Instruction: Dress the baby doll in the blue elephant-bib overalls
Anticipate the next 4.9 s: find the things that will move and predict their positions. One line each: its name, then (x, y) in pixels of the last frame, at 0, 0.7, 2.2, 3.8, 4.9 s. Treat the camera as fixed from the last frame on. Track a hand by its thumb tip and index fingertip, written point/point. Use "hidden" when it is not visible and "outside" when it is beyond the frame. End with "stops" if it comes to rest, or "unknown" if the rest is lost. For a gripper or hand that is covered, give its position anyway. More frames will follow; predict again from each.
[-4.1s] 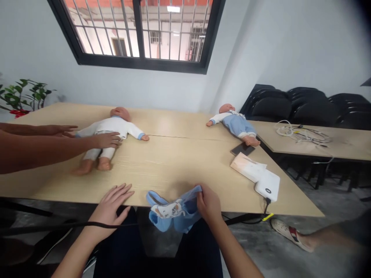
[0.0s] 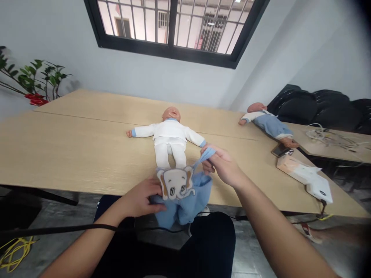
blue elephant-bib overalls: (183, 196) (173, 193) (184, 199) (184, 190) (172, 194)
left hand: (166, 208)/(167, 198) (163, 181)/(161, 184) (171, 213)/(173, 192) (169, 167)/(169, 166) (159, 169)/(160, 161)
right hand: (203, 150)/(203, 159) (190, 147)/(189, 151) (162, 234)/(164, 225) (174, 147)/(177, 146) (157, 157)/(154, 158)

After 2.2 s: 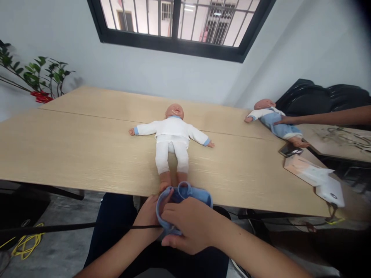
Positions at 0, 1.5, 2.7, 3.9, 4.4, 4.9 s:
blue elephant-bib overalls: (187, 199) (187, 190) (175, 193) hidden hidden (169, 179)
left hand: (174, 213)/(176, 192) (172, 166)/(172, 165) (161, 167)/(163, 159) unknown
right hand: (165, 235)/(166, 225) (176, 146)/(180, 144) (159, 157)/(157, 157) (207, 143)/(200, 146) (202, 144)/(196, 147) (200, 145)/(195, 148)

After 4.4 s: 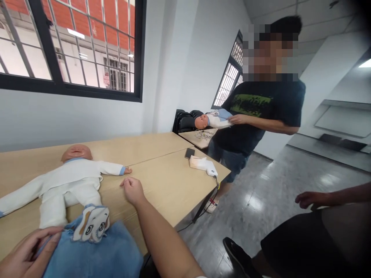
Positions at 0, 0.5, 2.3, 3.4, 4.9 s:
blue elephant-bib overalls: hidden (90, 258) outside (90, 261) (87, 266)

